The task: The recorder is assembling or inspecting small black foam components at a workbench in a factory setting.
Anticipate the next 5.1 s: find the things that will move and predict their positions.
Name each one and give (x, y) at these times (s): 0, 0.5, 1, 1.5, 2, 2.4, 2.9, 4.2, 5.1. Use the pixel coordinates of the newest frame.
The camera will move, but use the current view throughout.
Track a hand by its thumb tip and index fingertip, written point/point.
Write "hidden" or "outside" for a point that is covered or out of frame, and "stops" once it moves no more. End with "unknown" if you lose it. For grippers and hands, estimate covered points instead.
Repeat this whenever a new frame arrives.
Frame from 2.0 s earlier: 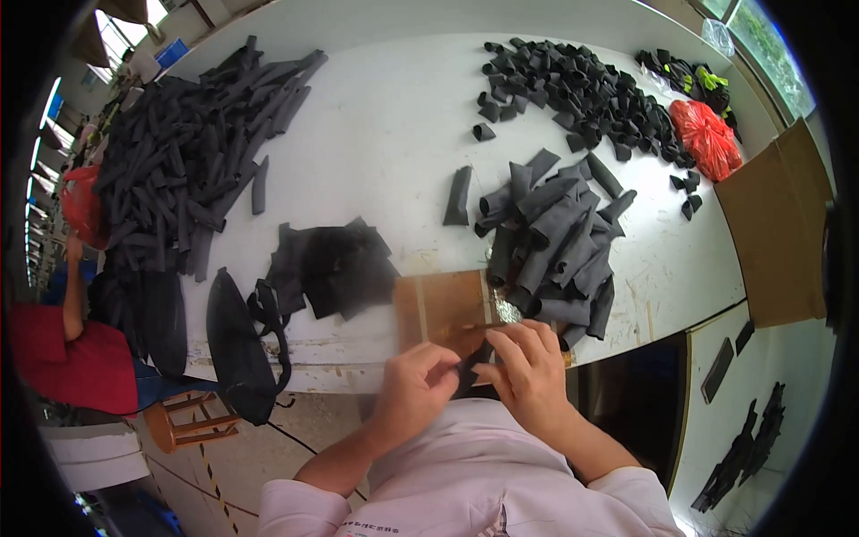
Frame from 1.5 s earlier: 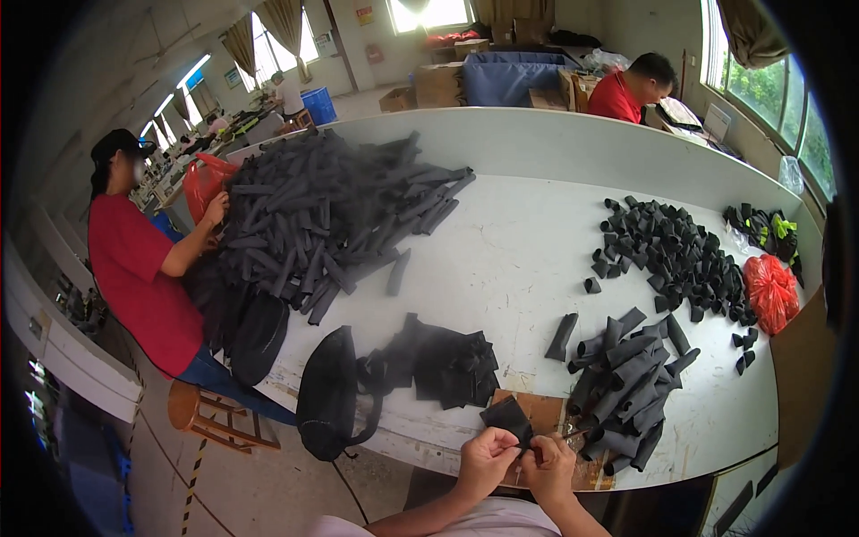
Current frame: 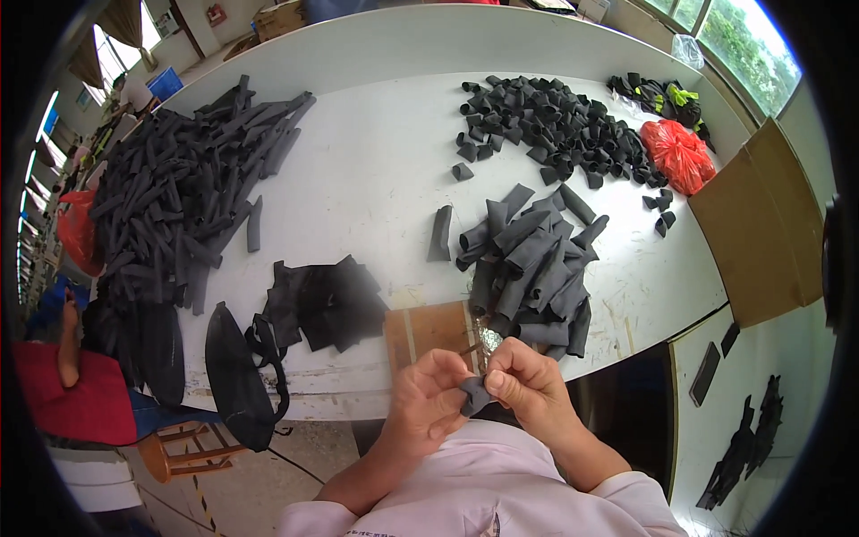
black fabric sleeve: (475, 395) (467, 351) (459, 355) (438, 345) (483, 355) (483, 354) (470, 355) hidden hidden
left hand: (458, 392)/(462, 374) (451, 345)/(469, 322) (447, 333)/(456, 315) (439, 352)/(438, 346) (499, 364)/(492, 357) (493, 352)/(489, 348) (459, 346)/(465, 342) (271, 295)/(269, 293) (426, 382)/(431, 373)
right hand: (489, 376)/(492, 383) (479, 331)/(477, 343) (468, 335)/(472, 347) (473, 381)/(485, 351) (472, 366)/(474, 355) (470, 364)/(473, 350) (473, 369)/(478, 348) (490, 372)/(496, 394) (474, 394)/(467, 374)

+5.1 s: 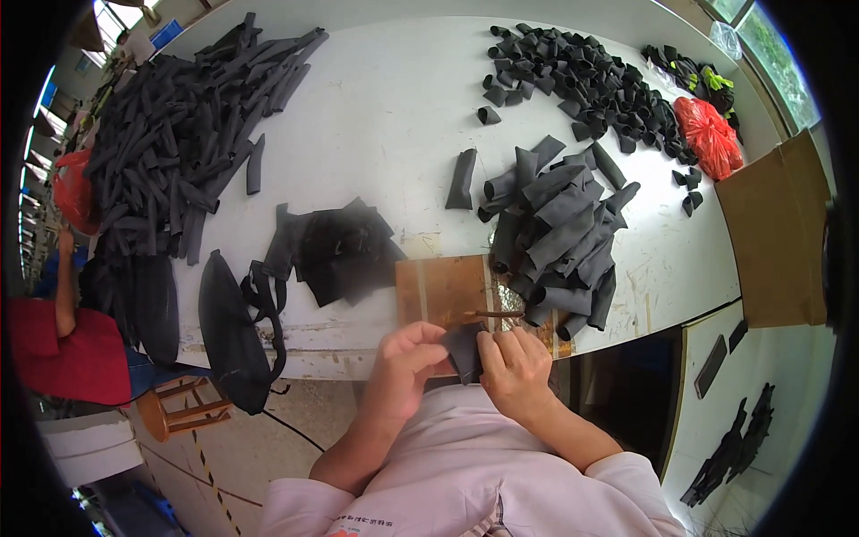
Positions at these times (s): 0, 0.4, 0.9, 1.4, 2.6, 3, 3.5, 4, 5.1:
black fabric sleeve: (464, 350) (468, 358) (452, 340) (446, 310) (494, 357) (497, 322) (480, 320) (489, 324) (473, 315)
left hand: (441, 347)/(447, 336) (462, 357)/(458, 352) (442, 347)/(442, 339) (437, 358)/(436, 332) (476, 357)/(471, 334) (475, 317)/(491, 275) (460, 305)/(467, 282) (479, 320)/(483, 312) (445, 310)/(458, 308)
right hand: (490, 362)/(485, 339) (459, 377)/(469, 344) (456, 358)/(461, 338) (458, 350)/(460, 348) (505, 353)/(513, 354) (517, 299)/(517, 321) (497, 304)/(494, 321) (491, 329)/(502, 302) (487, 335)/(501, 325)

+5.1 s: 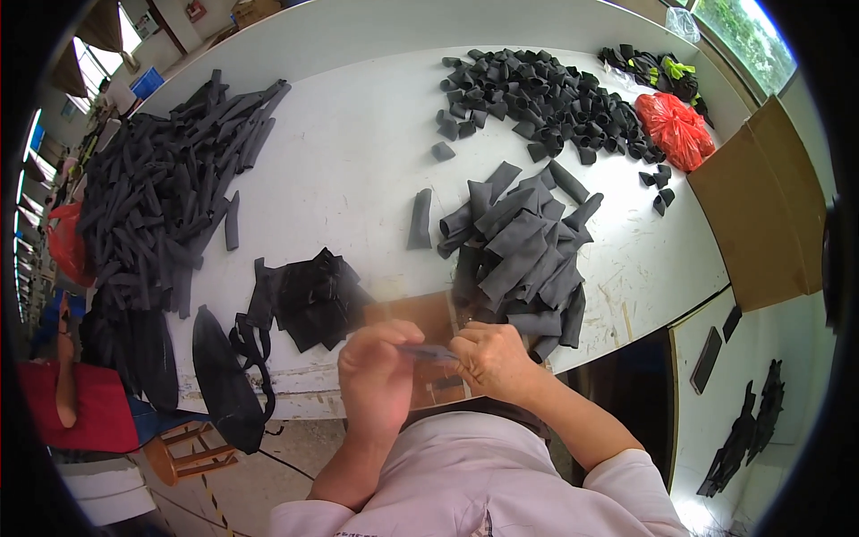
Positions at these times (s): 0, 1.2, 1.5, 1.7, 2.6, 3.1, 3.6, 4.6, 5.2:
black fabric sleeve: hidden (377, 368) (435, 376) (428, 380) (428, 380) (403, 378) (468, 381) (519, 390) (476, 382)
left hand: (389, 352)/(404, 348) (349, 363)/(345, 360) (386, 373)/(386, 368) (401, 377)/(407, 371) (399, 384)/(408, 376) (377, 369)/(380, 357) (472, 408)/(483, 396) (505, 386)/(509, 375) (448, 395)/(454, 381)
right hand: (451, 367)/(463, 357) (393, 411)/(404, 376) (443, 383)/(438, 369) (455, 382)/(447, 368) (455, 388)/(454, 372) (429, 398)/(439, 387) (448, 385)/(468, 376) (521, 408)/(532, 410) (475, 409)/(474, 416)

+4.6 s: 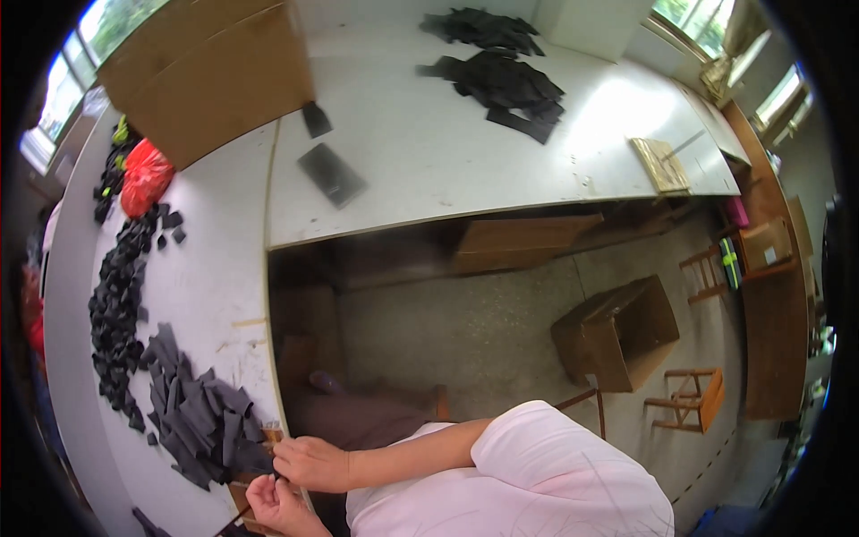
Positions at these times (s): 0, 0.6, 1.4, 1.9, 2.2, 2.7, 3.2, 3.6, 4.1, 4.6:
black fabric sleeve: (275, 474) (265, 505) outside outside (228, 526) (242, 522) (234, 536) (235, 524) (236, 515) (234, 518)
left hand: (277, 478)/(263, 477) (283, 518)/(270, 514) outside outside/(207, 534) (222, 532)/(215, 522) outside (227, 536)/(217, 535) (228, 529)/(223, 531) (223, 522)/(224, 523) (217, 533)/(220, 530)
right hand: (291, 475)/(292, 468) (274, 520)/(286, 518) outside (201, 532)/(218, 529) (211, 519)/(229, 518) (265, 507)/(253, 497) (249, 522)/(232, 516) (251, 521)/(243, 510) (257, 516)/(254, 506) (259, 516)/(254, 506)

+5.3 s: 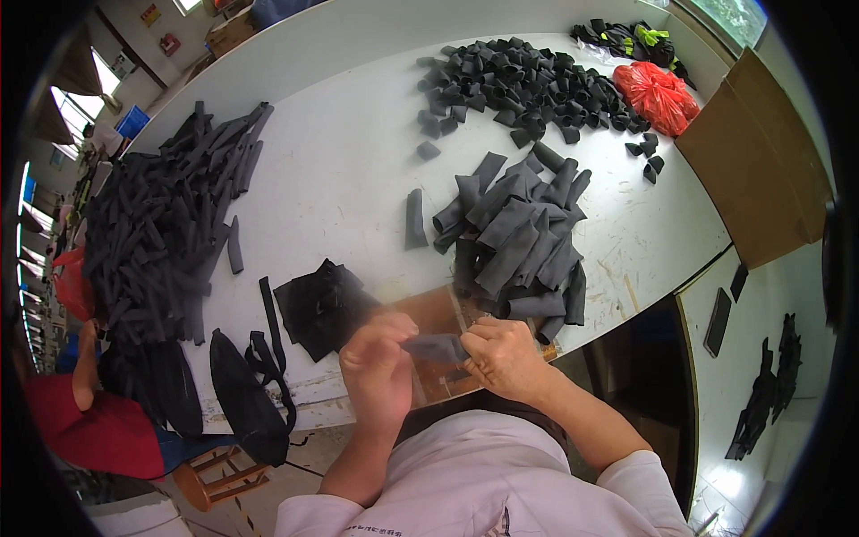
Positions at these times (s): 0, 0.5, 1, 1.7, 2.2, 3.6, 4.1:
black fabric sleeve: (435, 349) (560, 187) hidden hidden hidden hidden hidden
black fabric sleeve: hidden hidden hidden (450, 414) (458, 406) (462, 375) (460, 377)
left hand: (392, 344)/(405, 339) (296, 304)/(283, 290) (306, 305)/(302, 306) (428, 396)/(434, 370) (439, 411)/(442, 396) (448, 386)/(451, 358) (456, 370)/(454, 358)
right hand: (456, 356)/(473, 353) (557, 216)/(516, 253) (458, 386)/(464, 392) (481, 394)/(478, 388) (482, 388)/(481, 382) (468, 364)/(470, 366) (466, 361)/(480, 362)

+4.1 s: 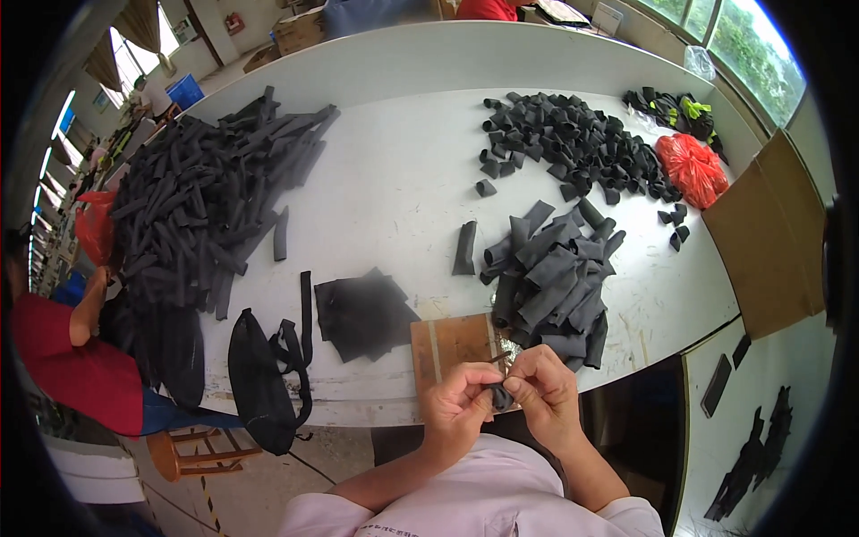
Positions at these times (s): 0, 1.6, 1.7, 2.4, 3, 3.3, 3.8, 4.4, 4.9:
black fabric sleeve: (499, 395) (508, 365) (504, 367) (487, 358) (609, 309) hidden hidden hidden hidden
black fabric sleeve: hidden hidden hidden hidden hidden hidden (389, 329) (496, 384) (487, 386)
left hand: (496, 388)/(497, 376) (520, 369)/(517, 356) (516, 371)/(516, 357) (512, 367)/(510, 349) (419, 327)/(404, 304) (328, 297)/(316, 291) (366, 337)/(363, 330) (478, 387)/(477, 366) (474, 385)/(480, 376)
right hand: (509, 380)/(519, 384) (496, 373)/(496, 361) (496, 373)/(498, 362) (493, 376)/(509, 369) (567, 325)/(551, 346) (585, 305)/(561, 323) (447, 412)/(454, 385) (500, 403)/(504, 389) (501, 409)/(502, 385)

